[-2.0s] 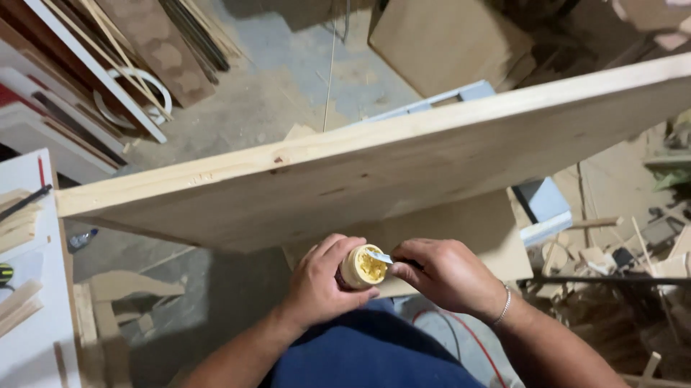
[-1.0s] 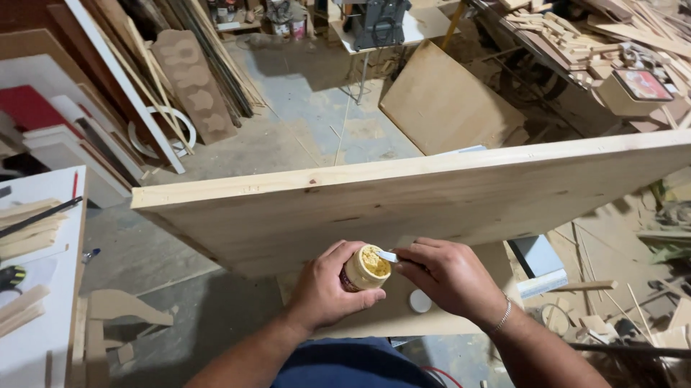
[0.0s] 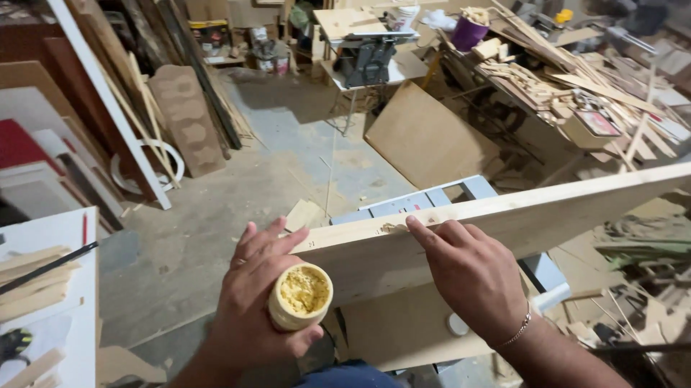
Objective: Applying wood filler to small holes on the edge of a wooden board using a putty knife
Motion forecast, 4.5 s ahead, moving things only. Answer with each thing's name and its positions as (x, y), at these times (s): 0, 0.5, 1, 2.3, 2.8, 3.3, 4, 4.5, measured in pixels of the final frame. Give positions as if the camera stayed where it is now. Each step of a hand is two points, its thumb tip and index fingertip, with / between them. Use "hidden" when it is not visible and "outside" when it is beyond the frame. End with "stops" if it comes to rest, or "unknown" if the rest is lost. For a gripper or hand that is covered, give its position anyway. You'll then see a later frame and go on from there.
small putty knife with teal handle: (404, 227) (395, 234) (413, 229) (402, 245) (395, 240) (387, 235) (385, 233) (392, 228)
right hand: (437, 245)/(410, 220) (443, 260)/(403, 227) (440, 245)/(416, 224) (433, 269)/(404, 236) (426, 258)/(410, 224) (423, 253)/(391, 232) (418, 249)/(389, 232) (423, 242)/(398, 225)

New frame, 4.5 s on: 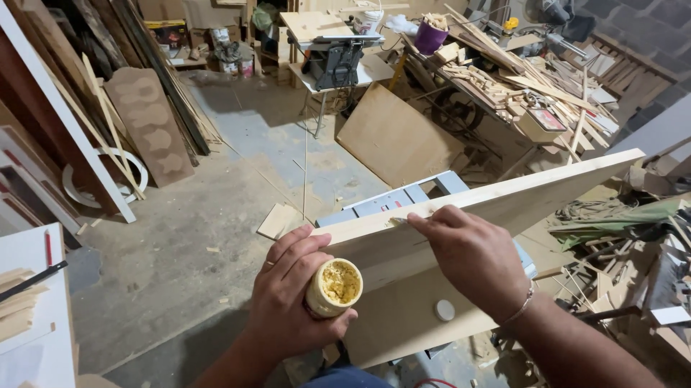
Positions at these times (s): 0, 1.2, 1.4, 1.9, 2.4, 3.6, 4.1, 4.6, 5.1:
small putty knife with teal handle: (403, 221) (395, 226) (404, 228) (403, 230) (403, 228) (405, 236) (402, 224) (397, 226) (407, 220)
right hand: (432, 231)/(408, 217) (426, 241)/(400, 226) (434, 235)/(410, 227) (432, 235)/(409, 225) (430, 235)/(408, 224) (431, 242)/(408, 234) (429, 234)/(409, 221) (425, 231)/(402, 223) (434, 226)/(412, 220)

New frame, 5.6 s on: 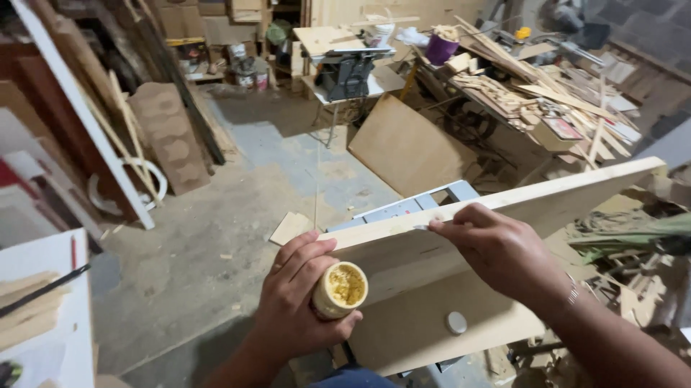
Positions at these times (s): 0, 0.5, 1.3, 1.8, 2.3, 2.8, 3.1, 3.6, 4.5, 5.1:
small putty knife with teal handle: (423, 226) (362, 279) (364, 270) (392, 255) (402, 232) (398, 237) (394, 233) (399, 237) (409, 235) (397, 233)
right hand: (450, 236)/(429, 225) (384, 279)/(373, 275) (380, 271)/(366, 269) (416, 264)/(392, 253) (430, 249)/(406, 231) (434, 257)/(406, 238) (425, 247)/(402, 234) (431, 251)/(404, 239) (439, 242)/(414, 236) (426, 245)/(403, 232)

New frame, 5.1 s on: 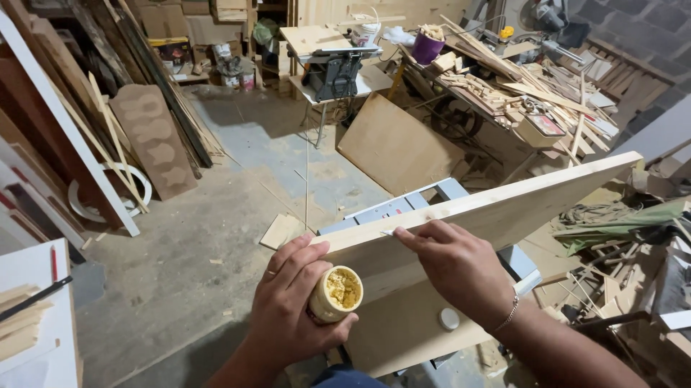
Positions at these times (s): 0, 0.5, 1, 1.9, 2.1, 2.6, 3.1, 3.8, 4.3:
small putty knife with teal handle: (390, 234) (397, 233) (396, 231) (400, 230) (395, 232) (390, 231) (363, 285) (365, 275) (400, 228)
right hand: (419, 244)/(396, 232) (427, 239)/(403, 232) (424, 239)/(403, 231) (427, 233)/(406, 230) (422, 240)/(401, 232) (415, 238)/(393, 229) (392, 290)/(367, 279) (391, 278)/(365, 269) (425, 237)/(401, 223)

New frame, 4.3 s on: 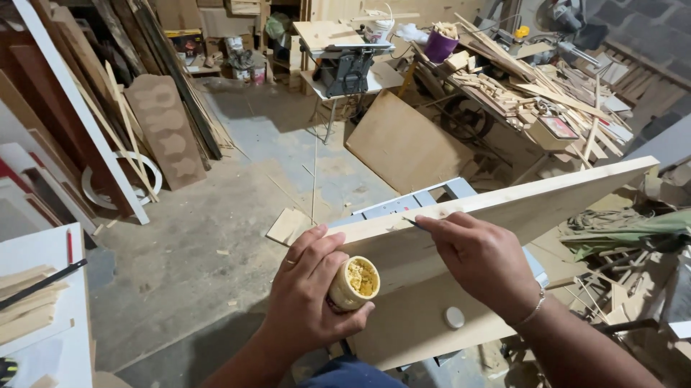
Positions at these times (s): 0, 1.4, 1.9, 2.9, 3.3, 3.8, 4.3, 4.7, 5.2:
small putty knife with teal handle: (413, 223) (412, 228) (409, 222) (412, 224) (406, 225) (412, 225) (411, 223) (412, 229) (398, 289)
right hand: (438, 233)/(415, 218) (439, 240)/(418, 228) (436, 232)/(415, 222) (443, 230)/(419, 223) (434, 230)/(412, 223) (436, 236)/(417, 225) (436, 230)/(415, 222) (436, 244)/(416, 229) (413, 307)/(404, 289)

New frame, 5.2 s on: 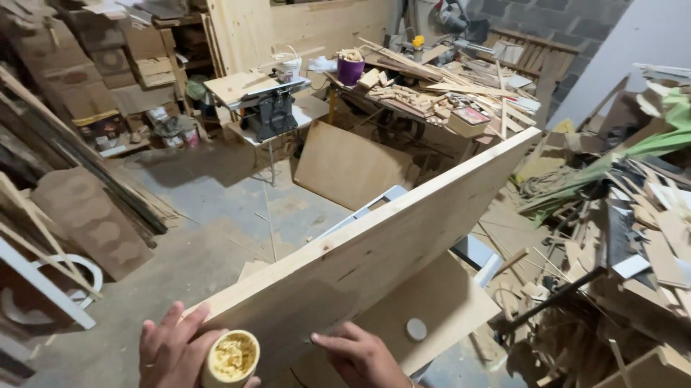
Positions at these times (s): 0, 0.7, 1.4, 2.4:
small jar of yellow wood filler: (231, 361) outside (330, 378) (342, 367)
small putty knife with teal handle: (308, 339) (359, 346) (353, 352) (358, 338)
left hand: (258, 375)/(223, 340) outside/(255, 373) outside/(308, 366) (367, 376)/(331, 345)
right hand: (330, 353)/(311, 338) (373, 354)/(358, 341) (369, 348)/(363, 346) (373, 341)/(358, 338)

